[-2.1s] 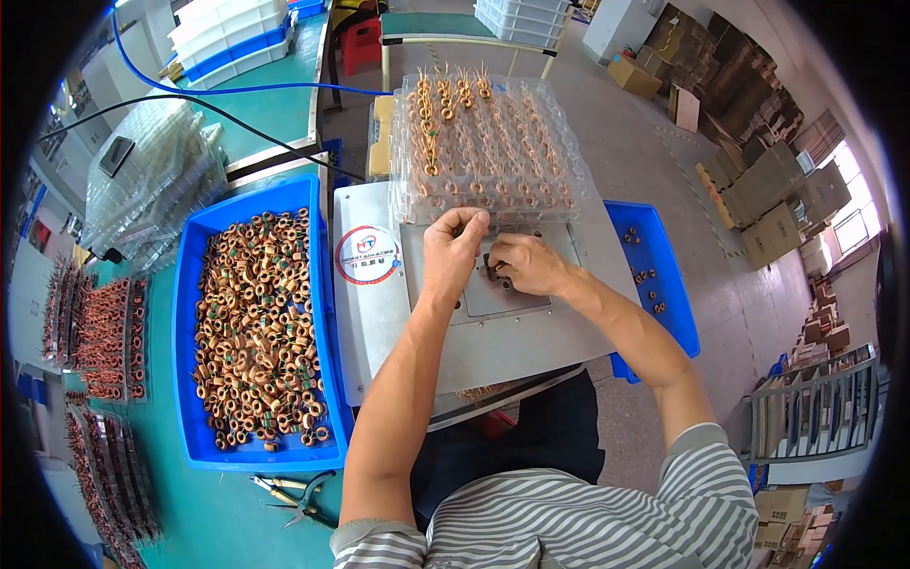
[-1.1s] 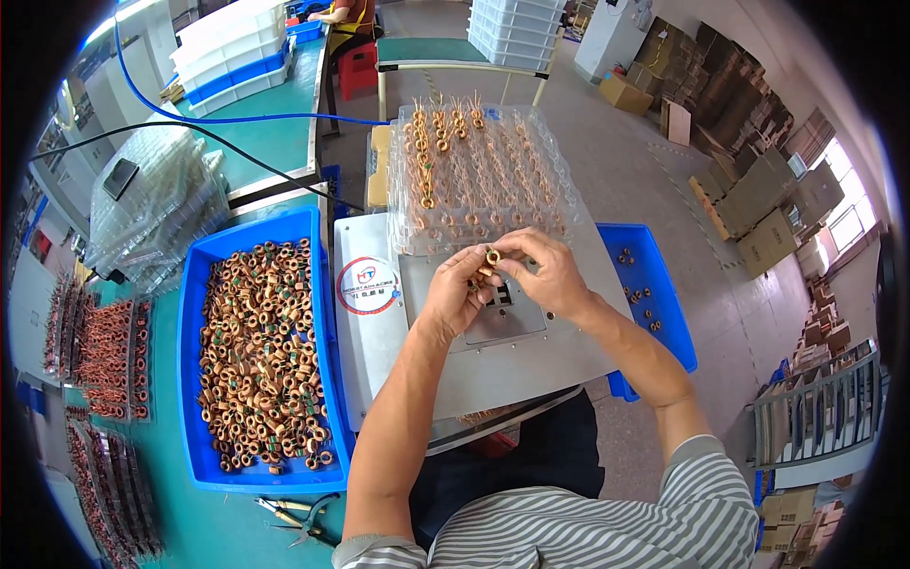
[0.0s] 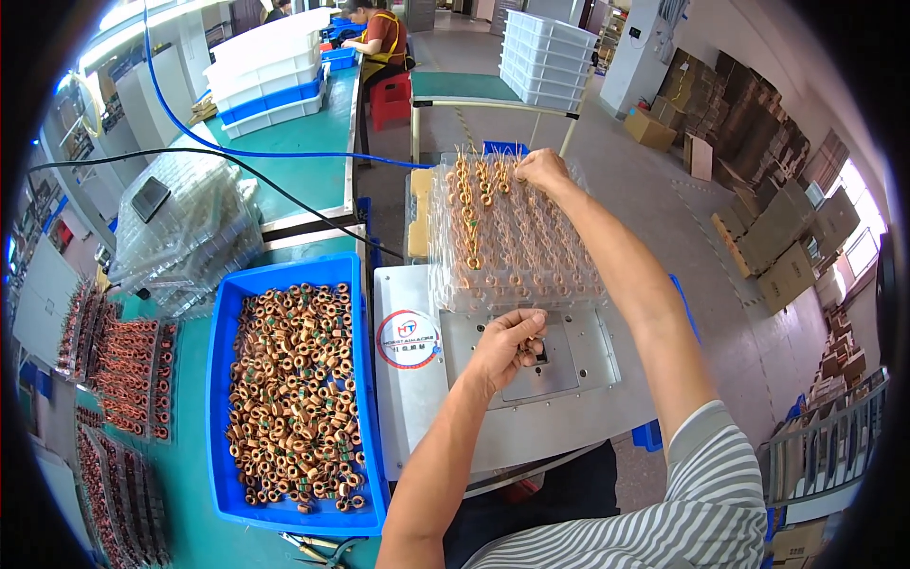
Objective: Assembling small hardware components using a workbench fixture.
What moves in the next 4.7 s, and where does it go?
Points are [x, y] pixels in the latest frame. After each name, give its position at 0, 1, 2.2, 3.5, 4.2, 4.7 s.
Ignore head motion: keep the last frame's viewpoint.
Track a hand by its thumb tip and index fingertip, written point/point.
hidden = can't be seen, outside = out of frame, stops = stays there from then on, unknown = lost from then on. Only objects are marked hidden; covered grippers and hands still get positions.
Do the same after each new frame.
copper-wound ring coil: [518, 174] [569, 380] [570, 451] [595, 352] [539, 355] [531, 357]
left hand: [541, 315]/[544, 318] [293, 410]/[326, 351] [548, 432]/[549, 428] [498, 335]/[497, 327] stops
right hand: [517, 175]/[521, 174] [559, 377]/[554, 373] [565, 454]/[564, 448] [584, 358]/[586, 345] [539, 353]/[536, 346] [537, 359]/[535, 356]

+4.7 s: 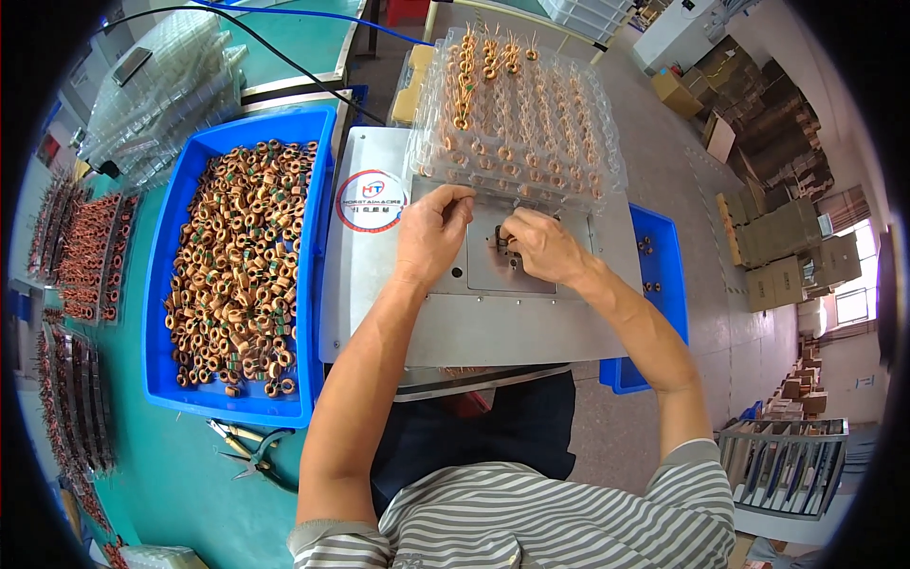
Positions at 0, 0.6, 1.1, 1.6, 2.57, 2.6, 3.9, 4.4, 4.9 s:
copper-wound ring coil: [509, 236] [501, 191] [465, 211] [471, 204] hidden hidden hidden [471, 223] [454, 210]
copper-wound ring coil: [459, 122] [459, 122] [459, 122] [464, 122] [541, 228] [541, 228] [509, 239] [511, 187] [465, 191]
left hand: [466, 202]/[470, 194] [473, 185]/[499, 202] [465, 191]/[481, 175] [484, 213]/[488, 182] [474, 200]/[478, 182] [474, 200]/[478, 182] [474, 201]/[476, 185] [478, 197]/[491, 199] [447, 182]/[465, 180]
right hand: [515, 245]/[513, 239] [507, 197]/[505, 185] [460, 111]/[477, 111] [459, 112]/[471, 112] [537, 235]/[537, 220] [536, 235]/[536, 220] [513, 244]/[513, 240] [512, 196]/[511, 185] [470, 173]/[465, 161]

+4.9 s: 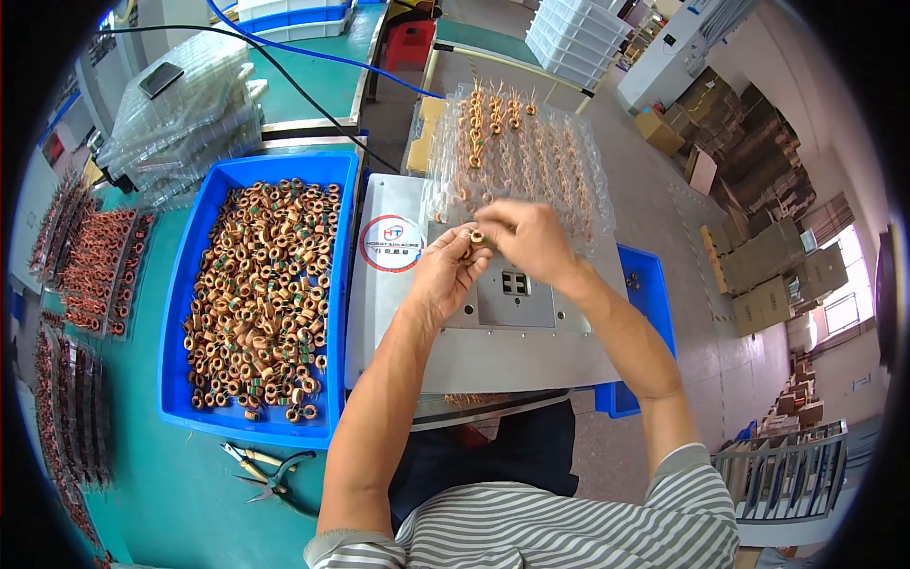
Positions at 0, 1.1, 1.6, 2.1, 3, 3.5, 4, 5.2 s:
copper-wound ring coil: [475, 162] [538, 209] [536, 271] [533, 281] [524, 274] [526, 275] [527, 276] [510, 277]
left hand: [461, 229]/[476, 228] [471, 231]/[485, 232] [508, 254]/[503, 255] [513, 267]/[511, 275] [513, 272]/[508, 260] [515, 270]/[512, 265] [514, 267]/[512, 265] [494, 252]/[497, 255]
right hand: [484, 222]/[479, 212] [539, 204]/[539, 204] [538, 267]/[539, 262] [537, 281]/[534, 273] [527, 274]/[532, 270] [527, 278]/[531, 272] [529, 279]/[533, 271] [519, 284]/[513, 278]

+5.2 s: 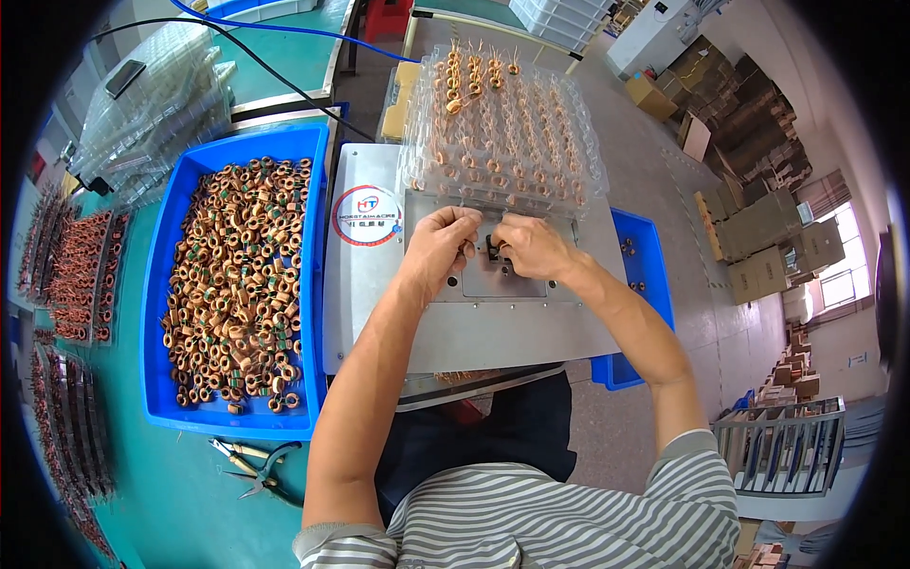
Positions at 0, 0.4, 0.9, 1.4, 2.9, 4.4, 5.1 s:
copper-wound ring coil: [496, 243] [496, 244] [508, 210] [466, 217] hidden hidden hidden
copper-wound ring coil: [454, 105] [454, 105] [454, 105] [452, 105] [522, 233] [500, 253] [501, 249]
left hand: [477, 217]/[481, 221] [479, 216]/[480, 220] [479, 212]/[487, 219] [457, 203]/[474, 200] [487, 222]/[485, 229] [506, 247]/[508, 240] [498, 227]/[494, 228]
right hand: [506, 251]/[500, 244] [507, 250]/[503, 248] [507, 215]/[504, 207] [473, 122]/[463, 111] [528, 232]/[526, 222] [514, 254]/[514, 246] [512, 250]/[516, 245]

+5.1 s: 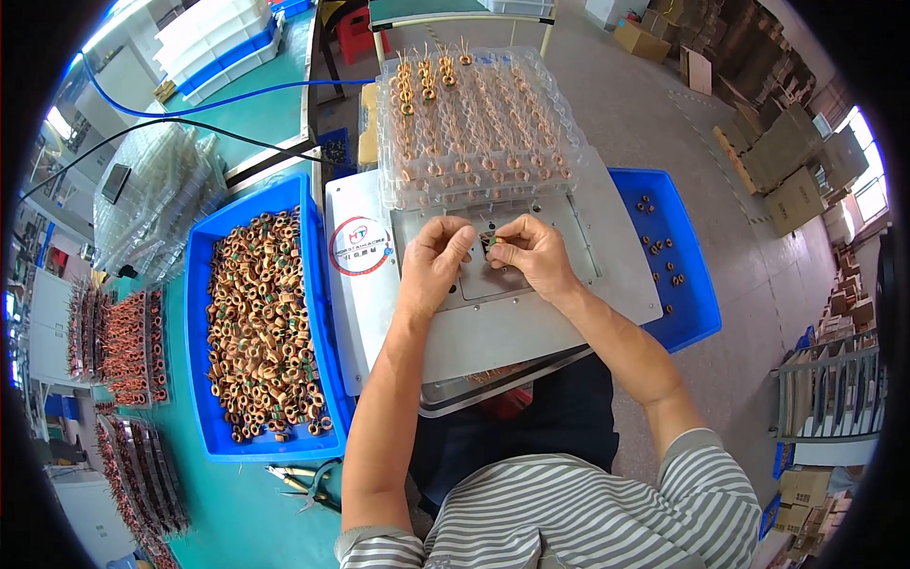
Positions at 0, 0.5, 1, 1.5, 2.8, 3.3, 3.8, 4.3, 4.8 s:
copper-wound ring coil: [491, 245] [487, 250] [489, 249] [485, 251] [513, 248] [509, 247] [512, 230] [500, 235] [494, 245]
left hand: [469, 229]/[469, 229] [478, 241]/[475, 243] [474, 234]/[477, 224] [477, 236]/[481, 239] [500, 257]/[497, 248] [497, 258]/[494, 252] [466, 229]/[463, 228] [466, 233]/[464, 230] [471, 239]/[469, 233]
right hand: [493, 246]/[498, 239] [491, 255]/[494, 246] [497, 248]/[499, 240] [489, 258]/[487, 244] [516, 256]/[507, 237] [512, 258]/[508, 242] [511, 236]/[508, 223] [502, 240]/[498, 229] [494, 245]/[490, 236]

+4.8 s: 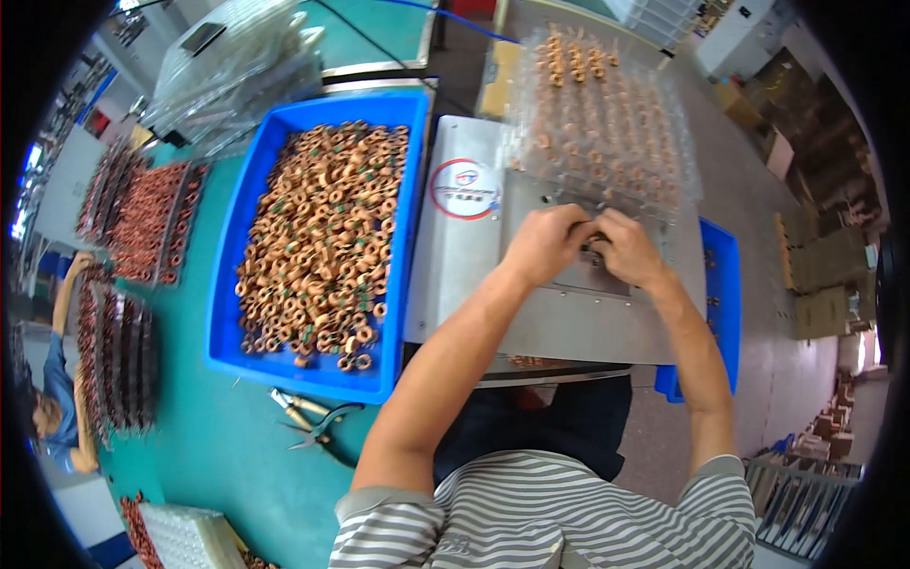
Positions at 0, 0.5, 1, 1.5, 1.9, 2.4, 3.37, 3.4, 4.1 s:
copper-wound ring coil: [596, 242] [591, 243] [579, 214] [546, 198] [543, 192] [562, 201] stops
copper-wound ring coil: [577, 75] [577, 75] [577, 75] [574, 76] [566, 74] [601, 72] [619, 229] stops
left hand: [587, 228]/[585, 222] [587, 226]/[583, 220] [573, 188]/[590, 213] [509, 158]/[556, 172] [525, 162]/[557, 168] [578, 201]/[577, 188] [582, 216]/[575, 197] stops
right hand: [595, 242]/[595, 232] [595, 244]/[593, 237] [581, 218]/[583, 203] [572, 71]/[582, 73] [562, 68]/[574, 71] [609, 68]/[609, 72] [621, 233]/[622, 225] stops

